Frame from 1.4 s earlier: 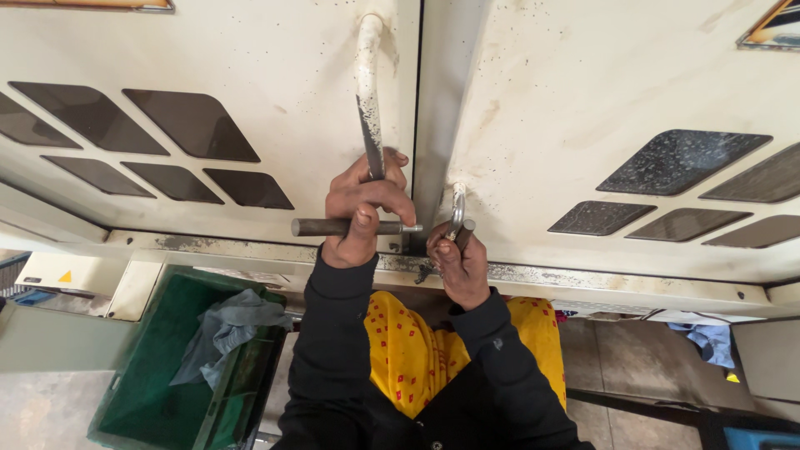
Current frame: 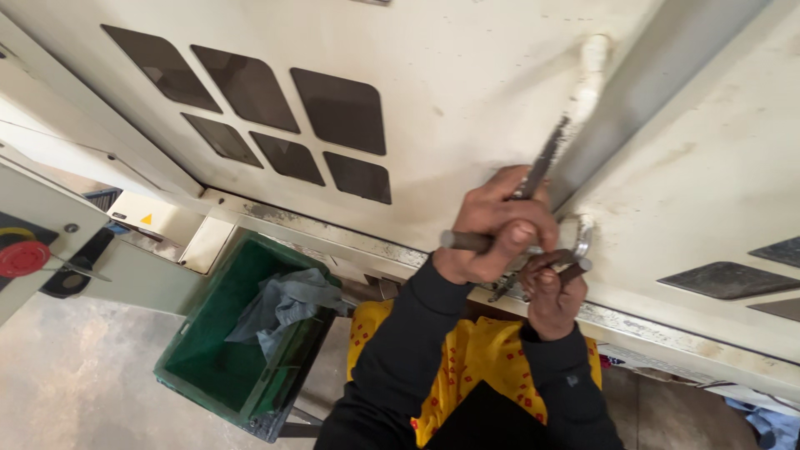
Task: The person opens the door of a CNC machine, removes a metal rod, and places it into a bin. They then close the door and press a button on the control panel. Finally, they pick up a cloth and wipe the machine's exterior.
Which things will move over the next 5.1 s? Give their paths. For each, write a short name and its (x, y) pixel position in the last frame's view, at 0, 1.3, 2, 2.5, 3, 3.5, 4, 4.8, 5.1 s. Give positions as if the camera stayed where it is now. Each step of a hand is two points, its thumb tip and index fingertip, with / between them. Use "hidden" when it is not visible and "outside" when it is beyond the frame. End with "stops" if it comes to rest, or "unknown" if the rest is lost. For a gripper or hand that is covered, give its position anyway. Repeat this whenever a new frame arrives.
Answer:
cream sliding door with chrome handle: (712, 200) (712, 200) (712, 200) (712, 200) (791, 205) (773, 204) stops
dark steel rod with machined tip: (488, 244) (484, 253) (484, 257) (475, 251) (469, 250) stops
dark steel rod: (571, 271) (565, 278) (556, 277) stops
left hand: (524, 228)/(545, 239) (532, 237)/(545, 240) (539, 241)/(546, 240) (525, 241)/(534, 243) (512, 238)/(522, 241) (506, 224)/(516, 234) stops
right hand: (551, 276)/(536, 266) (545, 279)/(531, 271) (536, 279)/(522, 270) (533, 277)/(518, 272) (535, 277)/(520, 272) (538, 276)/(525, 267) stops

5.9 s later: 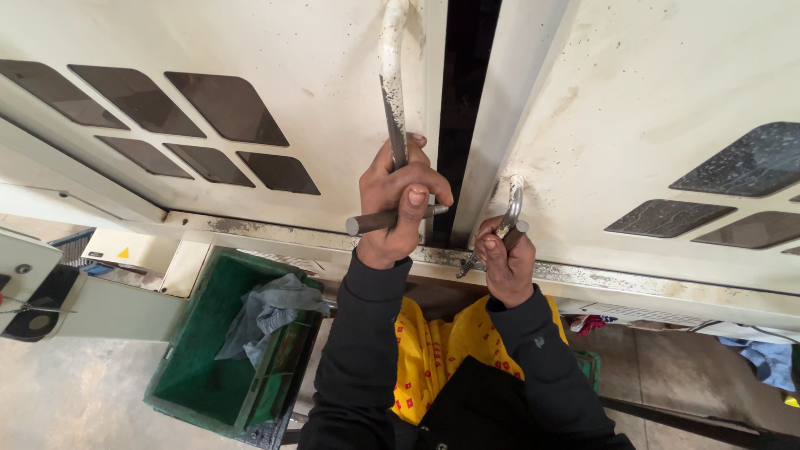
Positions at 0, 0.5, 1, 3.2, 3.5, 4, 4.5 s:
cream sliding door with long white handle: (244, 87) (242, 89) (241, 92) (316, 169) (294, 186) stops
cream sliding door with chrome handle: (680, 126) (682, 126) (682, 127) outside outside stops
dark steel rod with machined tip: (395, 217) (397, 218) (395, 221) hidden (347, 189) (356, 96) (421, 190)
dark steel rod: (512, 238) (515, 238) (514, 238) hidden (565, 282) (514, 284) (512, 279)
shiny steel rod: hidden hidden hidden (421, 35) (421, 35) (368, 54) (447, 185)
left hand: (419, 188)/(446, 198) (421, 188)/(447, 198) (417, 190)/(446, 199) (199, 183)/(217, 179) (350, 169)/(349, 166) (363, 77)/(367, 33) (433, 189)/(447, 176)
right hand: (492, 241)/(483, 234) (492, 241)/(483, 235) (492, 242)/(484, 237) outside (571, 286)/(563, 268) (517, 280)/(507, 265) (514, 277)/(505, 261)

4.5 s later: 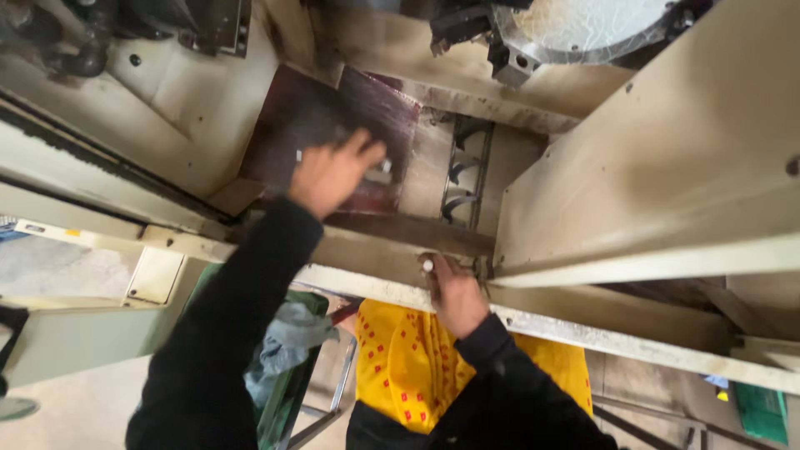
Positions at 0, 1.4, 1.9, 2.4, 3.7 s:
dark steel rod with machined tip: (340, 162) (336, 232) (337, 237) (307, 214) (598, 301)
dark steel rod: (431, 278) hidden hidden (238, 28) hidden
shiny steel rod: (356, 171) (310, 220) (306, 222) (291, 208) (675, 154)
left hand: (355, 163)/(374, 150) (336, 243)/(323, 202) (336, 241)/(326, 204) (315, 220)/(304, 190) (686, 111)/(660, 126)

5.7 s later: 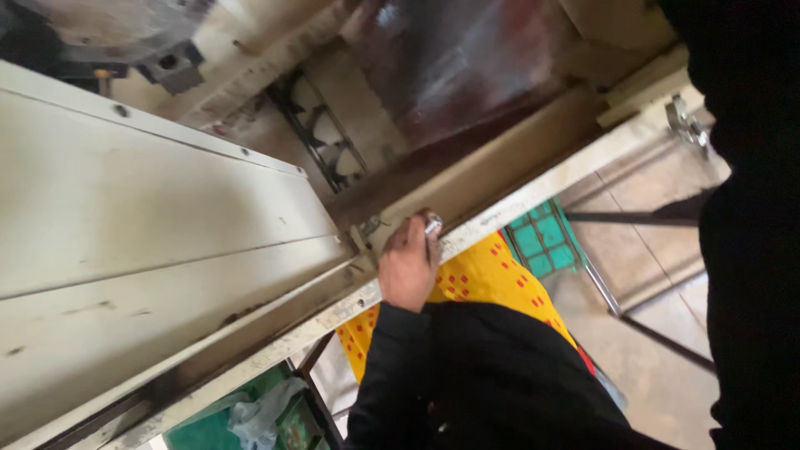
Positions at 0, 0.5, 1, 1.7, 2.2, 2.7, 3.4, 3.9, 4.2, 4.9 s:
cream sliding door with chrome handle: (650, 87) (650, 87) (650, 87) (650, 87) (650, 87) (721, 20) (508, 110) (353, 205) (333, 231) (351, 87)
shiny steel rod: (428, 230) (429, 231) (438, 214) (437, 218) (439, 212) (436, 188) (379, 245) outside outside outside
shiny machined steel rod: (434, 224) (435, 224) (441, 206) (440, 211) (441, 204) (439, 182) (374, 248) outside outside outside
left hand: (434, 230)/(428, 217) (432, 233)/(428, 217) (438, 222)/(430, 204) (435, 220)/(428, 207) (438, 216)/(429, 207) (437, 193)/(427, 181) (378, 238)/(372, 230) outside outside outside

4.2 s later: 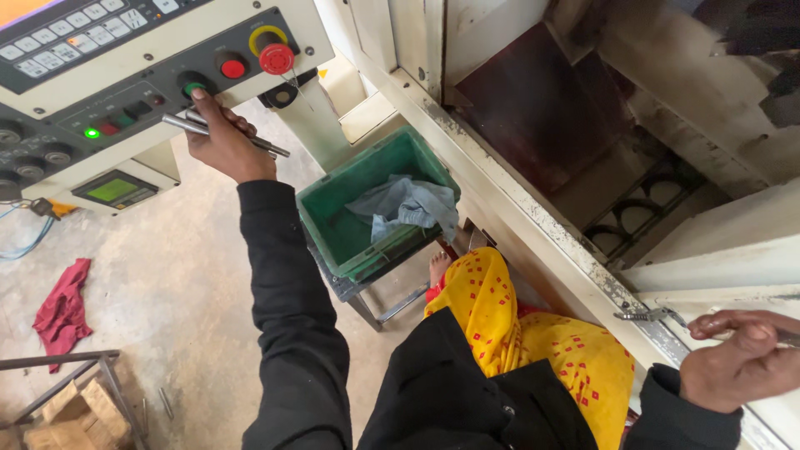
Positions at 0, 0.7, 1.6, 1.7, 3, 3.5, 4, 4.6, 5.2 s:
cream sliding door with long white handle: (418, 37) (429, 19) (563, 57) (604, 83) (674, 13) stops
cream sliding door with chrome handle: (744, 310) outside outside outside (763, 285) stops
shiny steel rod: (221, 136) (402, 21) (626, 142) (675, 186) (197, 154) (303, 196) (497, 260) (543, 280) (564, 269)
shiny machined steel rod: (238, 132) (405, 27) (642, 142) (693, 186) (191, 163) hidden hidden (552, 277) (575, 270)
left hand: (195, 92)/(220, 112) outside (631, 158)/(710, 139) (679, 192)/(775, 171) (200, 163)/(121, 127) (314, 191)/(314, 178) (532, 226)/(538, 231) (567, 262)/(574, 273) (546, 263)/(552, 230)
right hand: (760, 333)/(724, 325) (727, 325)/(703, 301) (736, 320)/(717, 309) (732, 321)/(717, 310) (763, 302)/(740, 304) (740, 286)/(729, 291) (678, 279)/(710, 278) (534, 281)/(532, 255) (565, 264)/(560, 261)

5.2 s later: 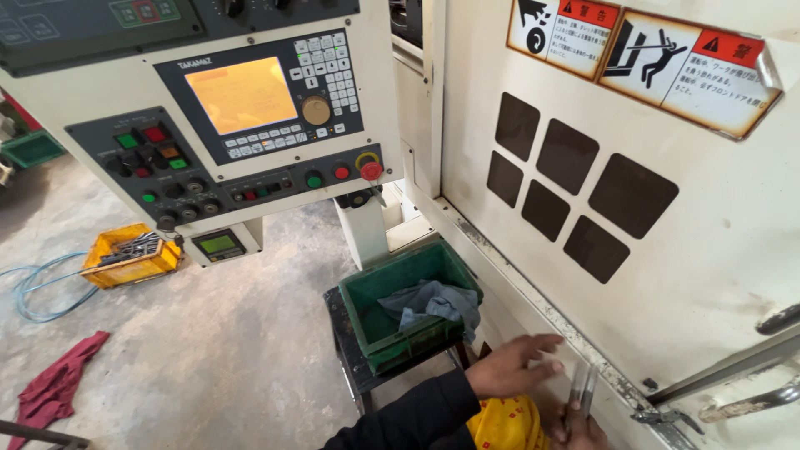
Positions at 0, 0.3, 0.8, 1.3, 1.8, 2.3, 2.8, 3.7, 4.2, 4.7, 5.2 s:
shiny steel rod: (576, 394) (550, 400) (548, 407) (549, 406) outside outside outside outside outside stops
shiny machined steel rod: (588, 395) (558, 400) (557, 407) (560, 407) outside outside hidden outside hidden hidden hidden
left hand: (556, 369)/(561, 343) (549, 372)/(559, 366) (549, 378)/(564, 378) (552, 374)/(568, 374) outside outside outside outside outside stops
right hand: (577, 386)/(572, 386) (549, 407)/(534, 416) (543, 413)/(527, 412) (547, 422)/(533, 423) outside outside outside outside outside outside outside

